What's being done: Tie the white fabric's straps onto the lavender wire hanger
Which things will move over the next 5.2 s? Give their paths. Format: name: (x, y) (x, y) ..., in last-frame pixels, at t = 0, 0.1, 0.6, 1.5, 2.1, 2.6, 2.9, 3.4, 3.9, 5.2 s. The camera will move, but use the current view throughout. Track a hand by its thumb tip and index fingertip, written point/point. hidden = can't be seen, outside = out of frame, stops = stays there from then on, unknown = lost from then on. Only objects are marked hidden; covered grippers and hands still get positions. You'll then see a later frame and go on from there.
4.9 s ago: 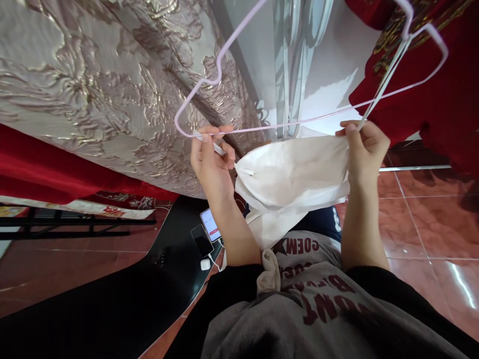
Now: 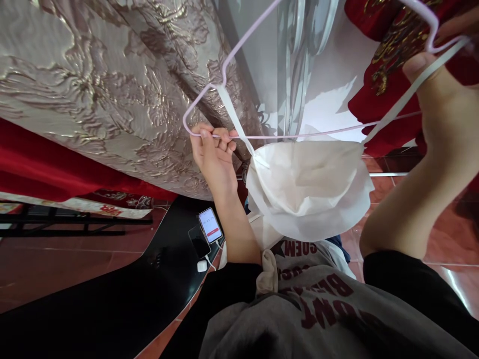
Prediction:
lavender wire hanger: (303, 136) (305, 134) (300, 126) (296, 135) (297, 131) (297, 128) (302, 131) (302, 128) (302, 130) (300, 134)
white fabric camisole with thin straps: (305, 189) (304, 189) (295, 190) (290, 190) (290, 185) (294, 185) (296, 184) (302, 189) (289, 188) (292, 189)
left hand: (208, 123)/(209, 133) (210, 122)/(210, 133) (212, 124)/(213, 133) (249, 135)/(251, 125) (201, 129)/(206, 119) (213, 125)/(228, 142) (219, 128)/(228, 139) (226, 123)/(234, 138) (183, 153)/(182, 137) (191, 111)/(197, 118)
right hand: (406, 73)/(429, 28) (406, 63)/(433, 13) (312, 133)/(299, 117) (300, 141)/(293, 137) (305, 140)/(297, 134) (360, 114)/(373, 86) (371, 88)/(367, 68) (370, 107)/(368, 83) (320, 119)/(317, 129) (310, 138)/(307, 139)

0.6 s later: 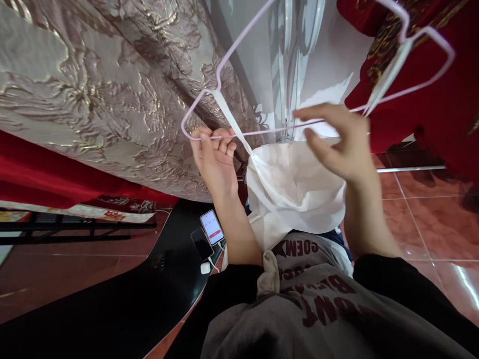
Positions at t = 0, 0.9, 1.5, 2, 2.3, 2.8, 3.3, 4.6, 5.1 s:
lavender wire hanger: (296, 126) (291, 134) (293, 131) (292, 128) (297, 130) (297, 127) (297, 129) (295, 134) (290, 131)
white fabric camisole with thin straps: (293, 189) (287, 190) (288, 185) (291, 185) (293, 184) (299, 189) (287, 188) (290, 189) (304, 187)
left hand: (207, 127)/(209, 136) (243, 137)/(245, 127) (196, 133)/(201, 122) (209, 128)/(224, 144) (215, 131)/(223, 142) (221, 126)/(229, 141) (180, 157)/(178, 142) (186, 115)/(192, 122) (209, 124)/(221, 139)
right hand: (307, 132)/(293, 117) (295, 140)/(288, 136) (301, 139)/(293, 134) (355, 111)/(367, 82) (365, 84)/(360, 64) (363, 104)/(360, 80) (315, 118)/(312, 128) (305, 137)/(302, 138) (411, 91)/(423, 77)

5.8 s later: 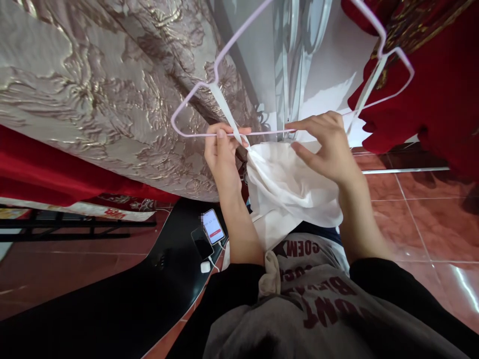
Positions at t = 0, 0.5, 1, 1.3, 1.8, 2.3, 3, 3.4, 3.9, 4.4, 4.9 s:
white fabric camisole with thin straps: (290, 189) (289, 188) (289, 186) (282, 188) (294, 186) (294, 187) (299, 180) (291, 188) stops
left hand: (224, 122)/(234, 135) (204, 142)/(230, 149) (150, 140)/(149, 114) (214, 125)/(223, 134) (224, 121)/(227, 139) (224, 123)/(227, 141) (225, 124)/(227, 142) (226, 125)/(230, 139) (172, 146)/(139, 117) (179, 148)/(140, 134) (213, 83)/(210, 67)
right hand: (297, 138)/(289, 130) (303, 135)/(294, 136) (303, 139)/(294, 134) (296, 147)/(285, 135) (360, 112)/(365, 85) (372, 105)/(384, 75) (449, 73)/outside (310, 127)/(308, 120) (305, 140)/(305, 137) stops

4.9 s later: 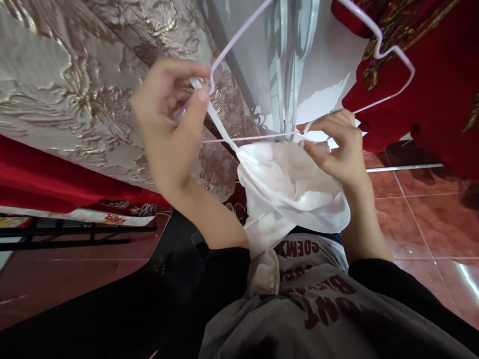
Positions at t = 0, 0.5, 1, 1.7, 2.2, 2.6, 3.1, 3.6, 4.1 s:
white fabric camisole with thin straps: (288, 189) (287, 189) (288, 189) (290, 188) (288, 187) (285, 188) (291, 185) (297, 182) (288, 189)
left hand: (206, 90)/(203, 75) (193, 119)/(195, 126) (214, 130)/(227, 140) (220, 129)/(232, 138) (148, 121)/(187, 100) (206, 134)/(220, 135) (220, 127)/(234, 142) (218, 129)/(232, 142) (205, 138)/(219, 131)

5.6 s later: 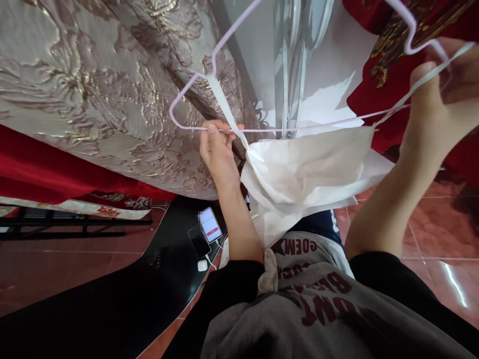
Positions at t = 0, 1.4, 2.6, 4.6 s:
white fabric camisole with thin straps: (303, 179) (286, 187) (294, 182) (305, 187)
left hand: (205, 116)/(224, 133) (207, 124)/(218, 131) (210, 117)/(221, 136) (216, 122)/(228, 137)
right hand: (395, 70)/(377, 44) (302, 145)/(291, 146) (377, 86)/(381, 75) unknown

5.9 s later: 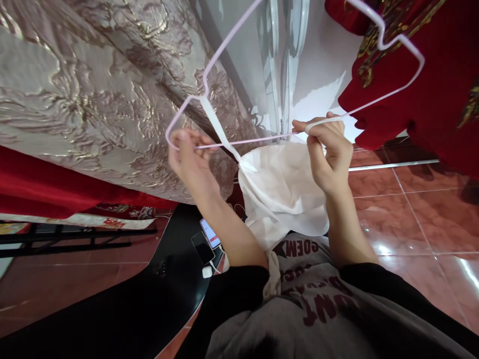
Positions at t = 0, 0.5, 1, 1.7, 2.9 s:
white fabric camisole with thin straps: (283, 191) (306, 183) (299, 188) (289, 190) (281, 188)
left hand: (180, 122)/(196, 136) (187, 135)/(213, 150) (196, 127)/(218, 149) (207, 162)/(234, 151) (213, 130)/(226, 136)
right hand: (311, 137)/(288, 132) (417, 74)/(431, 60) unknown

